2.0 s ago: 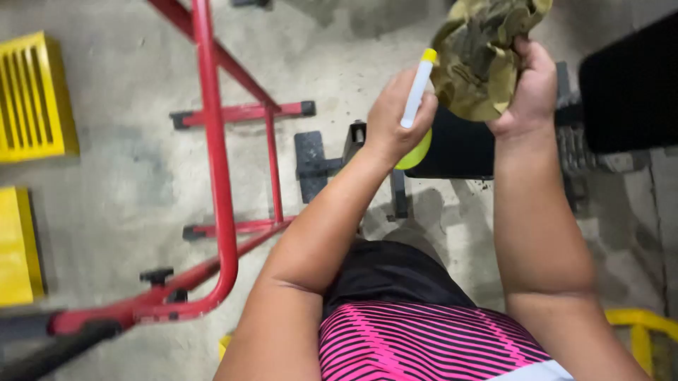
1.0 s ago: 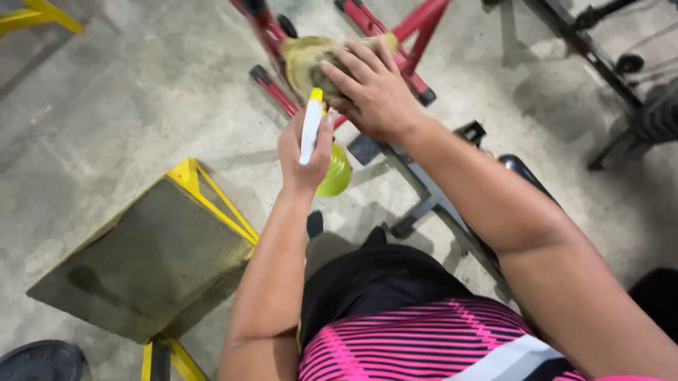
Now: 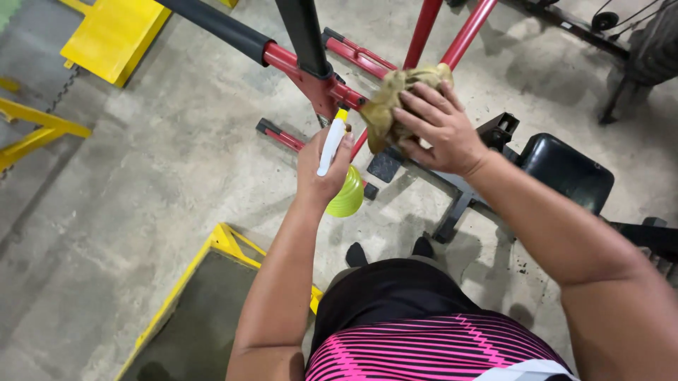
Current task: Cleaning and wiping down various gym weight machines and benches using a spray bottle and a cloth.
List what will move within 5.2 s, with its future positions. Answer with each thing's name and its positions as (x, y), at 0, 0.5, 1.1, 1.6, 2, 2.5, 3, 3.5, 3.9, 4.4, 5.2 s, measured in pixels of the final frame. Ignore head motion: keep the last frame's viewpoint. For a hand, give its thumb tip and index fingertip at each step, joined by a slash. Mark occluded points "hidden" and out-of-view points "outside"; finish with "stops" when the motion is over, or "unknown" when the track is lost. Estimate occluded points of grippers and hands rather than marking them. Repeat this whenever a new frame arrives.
yellow-green spray bottle with white head: (333, 165) (355, 164) (430, 138) (479, 114) (505, 77) (501, 82) (436, 136) (330, 182) (308, 184) (294, 167) (205, 69)
olive-tan cleaning cloth: (400, 101) (403, 90) (436, 47) outside (476, 1) outside (470, 26) (346, 90) (368, 111) (324, 110) (255, 48)
left hand: (348, 137)/(344, 131) (382, 139)/(383, 130) (458, 103)/(448, 98) (502, 79)/(487, 91) (531, 43)/(512, 42) (527, 45)/(506, 47) (466, 105)/(450, 105) (355, 160)/(346, 160) (327, 160)/(323, 161) (304, 140)/(301, 137) (223, 61)/(230, 43)
right hand: (406, 141)/(394, 111) (401, 128)/(388, 111) (436, 113)/(413, 99) outside (477, 45)/(462, 30) outside (471, 67)/(450, 55) (350, 108)/(357, 61) (388, 130)/(378, 98) (342, 124)/(325, 90) (269, 60)/(267, 15)

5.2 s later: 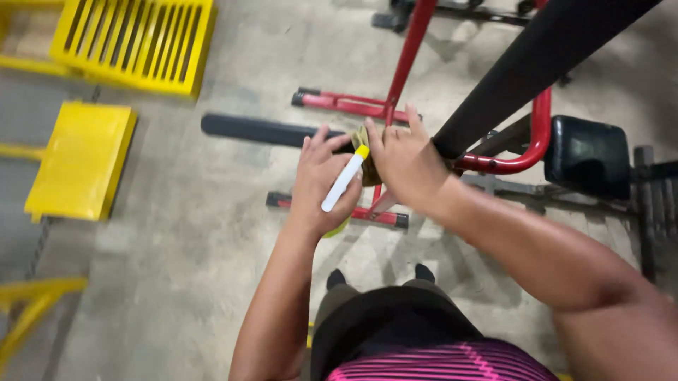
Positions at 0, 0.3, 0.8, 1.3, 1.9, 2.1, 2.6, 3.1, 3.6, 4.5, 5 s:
yellow-green spray bottle with white head: (337, 195) (338, 181) (338, 178) (336, 177) (270, 146) (268, 147) (335, 149) (347, 144) (334, 112) (206, 49) (207, 61)
olive-tan cleaning cloth: (366, 153) (375, 160) (386, 144) (386, 172) (385, 135) (371, 172) (472, 101) (446, 118) (356, 113) (232, 107) (311, 117)
left hand: (354, 180)/(358, 160) (358, 165)/(358, 151) (356, 161)/(360, 141) (353, 164)/(353, 150) (297, 147)/(298, 140) (297, 149)/(302, 140) (367, 146)/(374, 135) (381, 140)/(390, 127) (371, 108)/(381, 100) (224, 58)/(241, 47) (223, 72)/(240, 65)
right hand: (385, 160)/(371, 120) (393, 157)/(385, 124) (379, 159)/(380, 123) (367, 169)/(372, 153) (359, 149)/(368, 117) (357, 181)/(378, 157) (457, 95)/(532, 86) (418, 104)/(489, 88) unknown

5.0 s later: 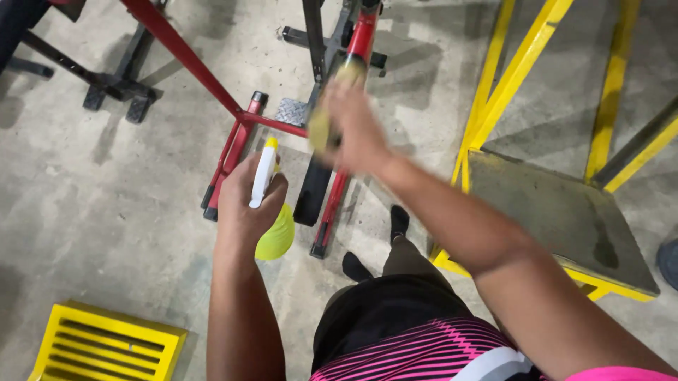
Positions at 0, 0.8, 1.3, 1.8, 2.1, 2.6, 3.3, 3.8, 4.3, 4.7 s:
yellow-green spray bottle with white head: (264, 197) (268, 202) (280, 205) (276, 199) (252, 190) (254, 201) (246, 212) (253, 234) (130, 210) outside
olive-tan cleaning cloth: (328, 114) (312, 175) (355, 60) (370, 67) (334, 108) (312, 235) (331, 99) (314, 129) (186, 196) outside
left hand: (281, 180)/(275, 163) (282, 187)/(270, 167) (300, 182)/(277, 167) (298, 187)/(287, 165) (275, 186)/(268, 157) (275, 195)/(279, 177) (259, 207)/(261, 187) (266, 227)/(266, 211) (140, 200)/(134, 176) (3, 162)/outside
right hand: (314, 150)/(317, 106) (302, 200)/(301, 179) (337, 83)/(348, 51) (369, 72)/(366, 68) (372, 96)/(342, 96) (340, 205)/(321, 197) (329, 134)/(340, 84) (302, 173)/(311, 143) (198, 211)/(194, 184) (23, 90)/(3, 56)

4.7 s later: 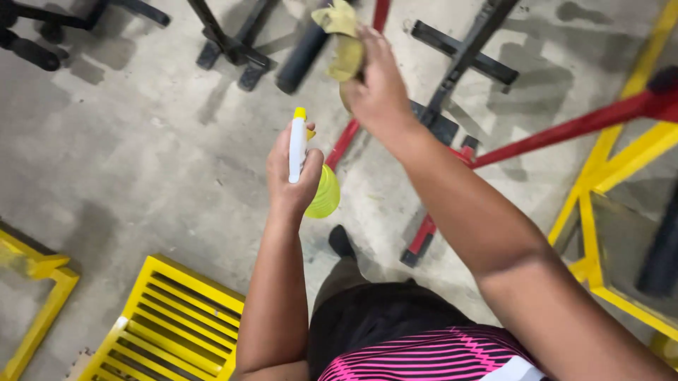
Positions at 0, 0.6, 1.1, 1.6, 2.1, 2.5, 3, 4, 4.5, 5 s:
yellow-green spray bottle with white head: (302, 167) (296, 131) (302, 125) (321, 115) (352, 98) (390, 59) (395, 25) (313, 143) (223, 295) outside
olive-tan cleaning cloth: (342, 40) outside (322, 21) outside (295, 72) outside outside (309, 48) (211, 227) (79, 354)
left hand: (314, 152)/(309, 125) (310, 130)/(287, 73) (317, 123)/(289, 67) (329, 110)/(292, 62) (356, 91)/(285, 54) (395, 53)/outside (402, 20)/outside (312, 126)/(285, 105) (211, 282)/(182, 280) outside
right hand: (349, 79)/(351, 41) outside (323, 27)/(325, 10) outside (303, 94)/(287, 80) outside outside (308, 81)/(288, 67) (211, 209)/(197, 213) (70, 341)/(53, 347)

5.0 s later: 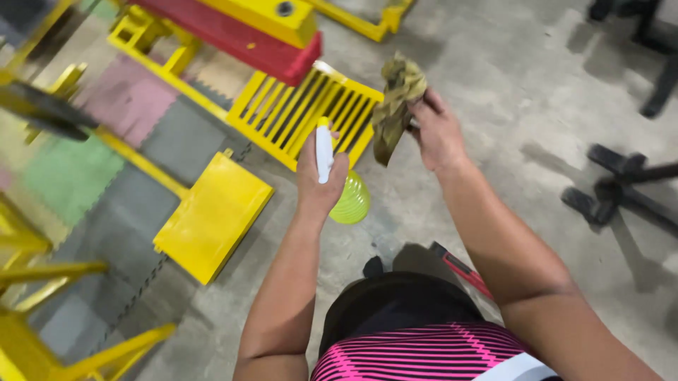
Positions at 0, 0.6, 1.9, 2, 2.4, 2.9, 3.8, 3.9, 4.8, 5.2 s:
yellow-green spray bottle with white head: (332, 173) (285, 108) (214, 55) (205, 55) (197, 35) (192, 22) (226, 56) (229, 59) (241, 70) (241, 72)
olive-tan cleaning cloth: (396, 104) (255, 22) outside outside (259, 15) outside outside outside (295, 23) (316, 16)
left hand: (341, 155)/(331, 131) (292, 87)/(276, 75) (218, 36)/(207, 37) (210, 36)/(200, 37) (200, 11)/(191, 13) outside (225, 34)/(215, 32) (228, 37)/(217, 33) (241, 51)/(227, 38) (240, 54)/(233, 41)
right hand: (412, 100)/(407, 86) (278, 24)/(263, 7) outside outside (283, 23)/(259, 12) outside outside outside (321, 24)/(299, 20) (334, 27)/(319, 4)

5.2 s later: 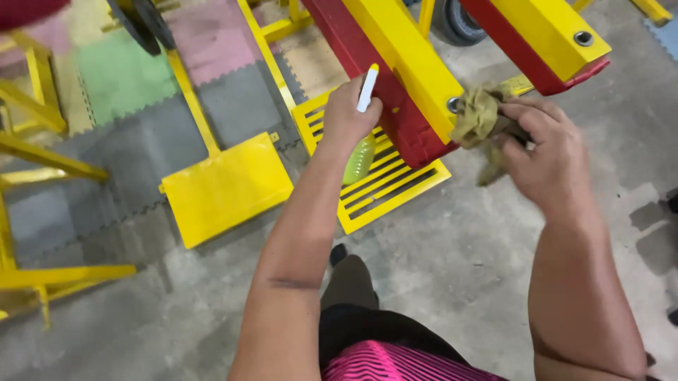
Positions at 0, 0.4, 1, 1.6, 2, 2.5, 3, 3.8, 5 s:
yellow-green spray bottle with white head: (362, 114) (315, 112) (297, 82) (266, 70) (258, 80) (310, 78) (277, 73) (346, 120) (536, 144)
olive-tan cleaning cloth: (482, 122) (400, 100) (360, 46) (344, 36) outside (393, 117) (363, 7) (444, 111) (630, 30)
left hand: (373, 99)/(372, 83) (328, 95)/(325, 72) (309, 79)/(314, 72) (280, 63)/(291, 50) (270, 73)/(278, 57) (322, 77)/(339, 61) (296, 71)/(307, 58) (367, 128)/(389, 111) (557, 140)/(556, 110)
right hand: (494, 142)/(494, 114) (385, 113)/(378, 89) (351, 76)/(348, 41) (331, 59)/(328, 25) (300, 19)/outside (397, 141)/(389, 113) (349, 27)/outside (466, 142)/(450, 96) (632, 72)/(644, 44)

